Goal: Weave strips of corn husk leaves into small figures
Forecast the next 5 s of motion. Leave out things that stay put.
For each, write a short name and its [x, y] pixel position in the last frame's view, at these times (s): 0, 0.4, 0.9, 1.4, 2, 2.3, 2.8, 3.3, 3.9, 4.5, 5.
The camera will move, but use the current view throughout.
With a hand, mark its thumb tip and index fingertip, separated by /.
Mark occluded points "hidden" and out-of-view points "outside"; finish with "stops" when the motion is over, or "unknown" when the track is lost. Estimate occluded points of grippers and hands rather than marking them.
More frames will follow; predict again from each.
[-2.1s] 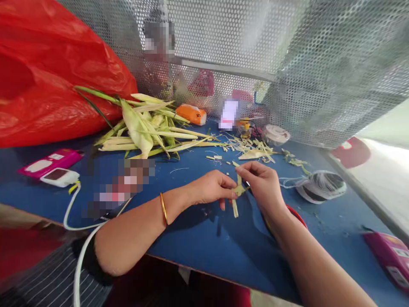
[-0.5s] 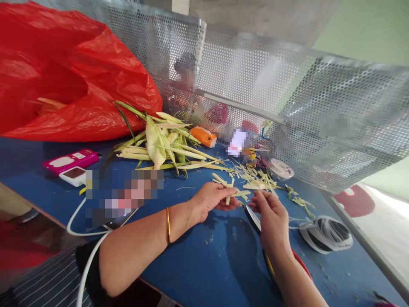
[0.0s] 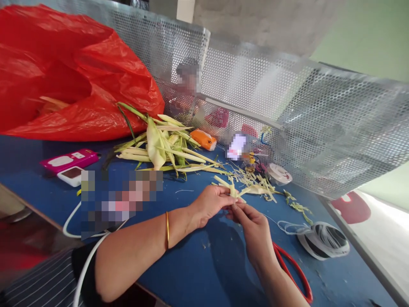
woven corn husk figure: [234, 193] [233, 194] [231, 194] [233, 195] [235, 197] [238, 213] [234, 213] [237, 231] [241, 231] [238, 193] [238, 195]
left hand: [246, 202]/[242, 202] [245, 198]/[241, 196] [240, 193]/[234, 190] [242, 199]/[236, 201] [238, 196]/[234, 199] [250, 207]/[240, 217] [247, 212]/[237, 218] [252, 226]/[246, 237] [253, 228]/[239, 238] [245, 198]/[244, 195] [245, 199]/[240, 196]
right hand: [232, 204]/[227, 208] [234, 212]/[238, 223] [227, 215]/[227, 223] [237, 202]/[235, 212] [240, 201]/[239, 216] [242, 201]/[241, 205] [241, 200]/[242, 212] [235, 207]/[234, 212] [243, 201]/[244, 208] [234, 203]/[232, 214] [233, 208]/[234, 222]

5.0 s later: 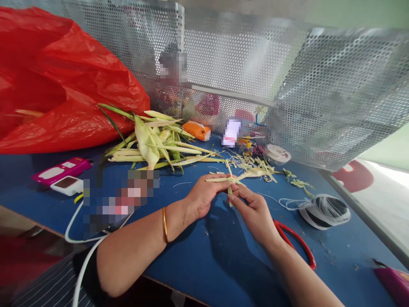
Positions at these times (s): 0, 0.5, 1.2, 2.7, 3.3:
woven corn husk figure: [232, 181] [231, 182] [236, 199] [237, 198] [229, 179]
left hand: [240, 183]/[235, 181] [236, 186]/[235, 182] [244, 193]/[237, 201] [244, 195]/[236, 207] [232, 182]/[231, 178]
right hand: [228, 194]/[231, 207] [236, 185]/[235, 188] [251, 181]/[246, 186] [240, 182]/[241, 191] [224, 192]/[225, 202]

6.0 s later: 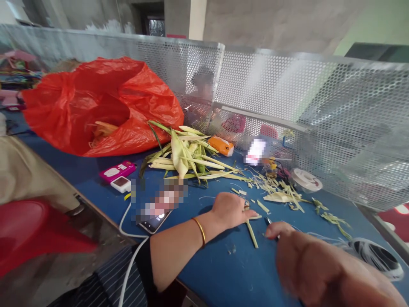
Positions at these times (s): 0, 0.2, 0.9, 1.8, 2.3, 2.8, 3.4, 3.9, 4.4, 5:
pale corn husk leaf: hidden hidden hidden [210, 161] [215, 164] [230, 166] [243, 186] [239, 184] [240, 184] [250, 196]
left hand: [255, 212]/[241, 212] [251, 198]/[247, 208] [265, 209]/[252, 221] [260, 202]/[250, 217] [259, 203]/[247, 217] [232, 172]/[229, 179] [238, 184]/[240, 187] [236, 184]/[236, 188] [238, 188]/[237, 192] [241, 185]/[242, 190]

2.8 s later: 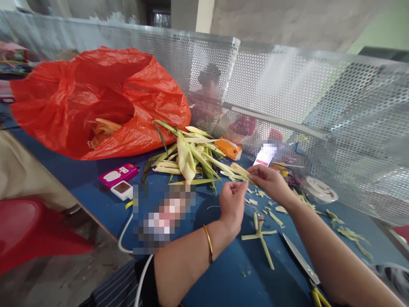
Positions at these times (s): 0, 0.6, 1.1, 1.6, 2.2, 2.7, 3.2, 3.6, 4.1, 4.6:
pale corn husk leaf: [243, 173] [259, 197] [255, 194] [255, 194] [268, 209] [267, 209] [262, 204] [269, 207] [275, 215] [324, 228]
left hand: [248, 181]/[244, 189] [254, 194]/[256, 198] [251, 194]/[251, 199] [254, 199]/[253, 204] [257, 196]/[260, 203] [259, 200]/[261, 207] [258, 187]/[261, 198] [256, 184]/[258, 198] [258, 203]/[260, 212] [234, 175]/[238, 180]
right hand: [247, 176]/[246, 174] [263, 201]/[261, 201] [261, 199]/[262, 202] [262, 199]/[263, 204] [269, 198]/[266, 195] [266, 198]/[263, 198] [265, 200]/[264, 205] [272, 195]/[270, 197] [293, 199]/[292, 201] [337, 203]/[337, 191]

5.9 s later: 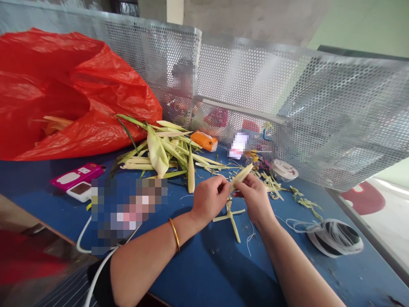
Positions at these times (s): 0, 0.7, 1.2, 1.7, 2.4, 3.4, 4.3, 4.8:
pale corn husk leaf: [238, 179] [241, 183] [242, 183] [236, 210] [226, 189] [230, 195] [225, 195] [212, 184]
narrow corn husk strip: hidden hidden hidden hidden hidden hidden [236, 188] [326, 221]
left hand: [227, 183]/[229, 190] [228, 187]/[229, 194] [231, 189]/[231, 197] [231, 176]/[227, 182] [218, 172]/[219, 177] [227, 179]/[228, 184] [214, 175]/[216, 180] [212, 172]/[210, 178]
right hand: [234, 184]/[235, 180] [242, 182]/[244, 175] [242, 179]/[245, 174] [226, 181]/[231, 189] [232, 194]/[229, 189] [227, 182]/[230, 187] [244, 175]/[245, 180] [382, 153]/[379, 171]

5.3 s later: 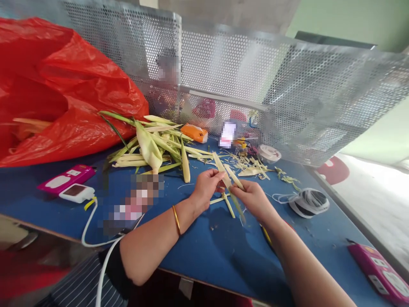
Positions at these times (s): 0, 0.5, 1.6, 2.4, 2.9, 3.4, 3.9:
pale corn husk leaf: [226, 179] [230, 176] [233, 178] [236, 188] [229, 180] [231, 179] [227, 180]
narrow corn husk strip: [235, 178] [270, 178] [272, 187] stops
left hand: [227, 172]/[225, 176] [234, 178]/[233, 176] [233, 184]/[235, 186] [238, 183]/[233, 188] [243, 185]/[236, 189] [232, 185]/[230, 179] [231, 184]/[232, 176]
right hand: [231, 186]/[237, 195] [261, 179]/[263, 183] [239, 186]/[239, 193] [237, 187]/[239, 196] [235, 189]/[238, 197] stops

